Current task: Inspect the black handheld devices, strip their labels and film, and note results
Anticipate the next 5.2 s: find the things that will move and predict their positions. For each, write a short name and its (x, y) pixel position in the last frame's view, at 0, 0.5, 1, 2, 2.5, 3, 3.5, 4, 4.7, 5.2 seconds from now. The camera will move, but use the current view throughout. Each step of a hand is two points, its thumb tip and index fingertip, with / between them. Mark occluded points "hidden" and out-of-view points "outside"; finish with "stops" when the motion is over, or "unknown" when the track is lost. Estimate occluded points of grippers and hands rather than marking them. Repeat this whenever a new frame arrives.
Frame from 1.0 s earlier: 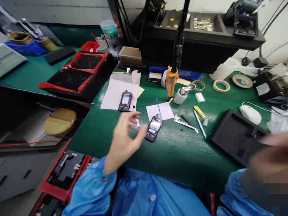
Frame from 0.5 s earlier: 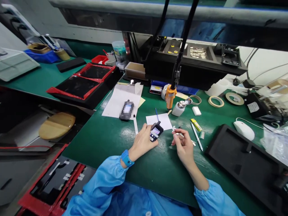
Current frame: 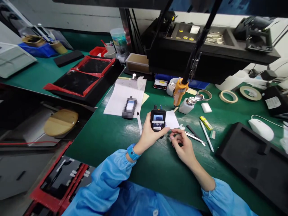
black handheld device with lit screen: (158, 120) (158, 121) (158, 121) (163, 125) (164, 122) (161, 121) (162, 121) (162, 125) stops
left hand: (169, 127)/(158, 115) (168, 128)/(158, 113) (168, 128)/(158, 115) (172, 135)/(164, 120) (174, 133)/(165, 114) (172, 131)/(162, 114) (173, 132)/(163, 114) (173, 135)/(163, 118) (174, 137)/(164, 118) (174, 138)/(165, 119)

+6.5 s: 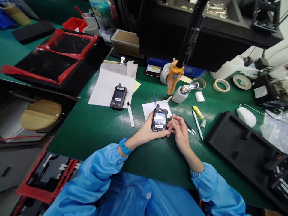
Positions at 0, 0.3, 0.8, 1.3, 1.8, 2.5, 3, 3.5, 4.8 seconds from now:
black handheld device with lit screen: (160, 119) (164, 129) (164, 130) (164, 130) (164, 130) (165, 129) (164, 130) (164, 130) (164, 128)
left hand: (169, 133)/(163, 114) (173, 147)/(170, 120) (172, 147)/(168, 119) (173, 146)/(169, 119) (172, 147)/(169, 119) (173, 147)/(169, 119) (173, 147)/(169, 119) (173, 147)/(170, 119) (169, 129)/(166, 112)
right hand: (170, 121)/(170, 118) (172, 119)/(170, 119) (171, 121)/(169, 121) (172, 122)/(169, 121) (173, 121)/(170, 121) (179, 119)/(169, 120) (173, 121)/(169, 120) (175, 120)/(169, 120) (177, 121)/(168, 119)

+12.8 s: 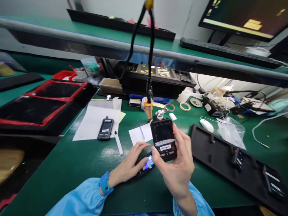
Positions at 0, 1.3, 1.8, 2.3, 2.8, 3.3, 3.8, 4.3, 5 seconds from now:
black handheld device with lit screen: (147, 164) (136, 166) stops
black handheld device with dark screen: (163, 139) (135, 140) (135, 142) (134, 144) (132, 144) (132, 144) stops
small white barcode label: (166, 147) (138, 144) (142, 144) (148, 141) (151, 138) stops
left hand: (145, 161)/(149, 147) (126, 140)/(137, 128) (126, 141)/(138, 129) (123, 141)/(139, 134) (121, 143)/(136, 138) (120, 145)/(135, 134) (121, 142)/(138, 132) (122, 142)/(137, 129) (122, 142)/(136, 129)
right hand: (156, 144)/(173, 123) (136, 144)/(136, 142) (143, 138)/(144, 142) (151, 135)/(152, 139) (154, 133)/(155, 137) stops

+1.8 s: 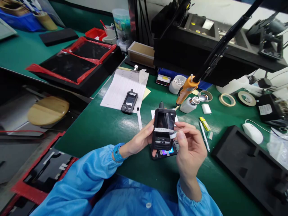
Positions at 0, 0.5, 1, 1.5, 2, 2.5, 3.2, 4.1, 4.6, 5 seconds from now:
small white barcode label: (173, 136) (182, 134) (186, 132) (186, 133) (186, 132) (185, 132) (184, 132) (173, 135) hidden hidden
left hand: (155, 125)/(167, 115) (153, 125)/(170, 122) (152, 126)/(168, 127) (151, 128)/(168, 121) (153, 126)/(169, 119) (153, 126)/(168, 115) (153, 125)/(166, 114) (156, 126)/(166, 117) (155, 126)/(164, 118) (156, 127)/(161, 116)
right hand: (177, 129)/(176, 133) (189, 130)/(187, 134) (196, 129)/(194, 133) (196, 130)/(194, 135) (195, 129)/(193, 134) (194, 129)/(193, 134) (192, 130)/(192, 135) (172, 135)/(175, 138) (165, 136)/(167, 138) (165, 135)/(165, 138)

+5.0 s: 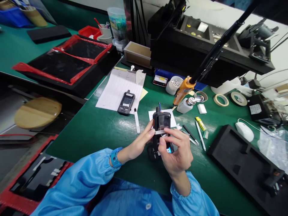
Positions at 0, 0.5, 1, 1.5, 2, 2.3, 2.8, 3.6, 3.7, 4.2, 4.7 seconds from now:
black handheld device with lit screen: (156, 154) (156, 154) (156, 154) (164, 156) (163, 153) (163, 151) stops
black handheld device with dark screen: (162, 130) (161, 127) (162, 129) (207, 146) (235, 151) stops
small white barcode label: hidden hidden (162, 135) (206, 149) (232, 153) stops
blue ballpoint pen: (160, 107) (160, 107) (160, 107) (160, 107) (160, 107) (160, 107) (165, 127) (174, 118) stops
left hand: (154, 128)/(159, 117) (154, 126)/(156, 114) (155, 127)/(159, 116) (161, 146)/(164, 131) (162, 158)/(168, 141) (164, 151)/(166, 137) (166, 152)/(165, 134) stops
right hand: (163, 135)/(163, 139) (159, 136)/(159, 136) (167, 128)/(165, 120) (211, 145)/(209, 139) (228, 149)/(234, 149) (193, 134)/(191, 131) (162, 114)/(160, 110) (153, 114)/(160, 117) (153, 113)/(162, 118) (157, 116)/(163, 119) (156, 117)/(162, 120)

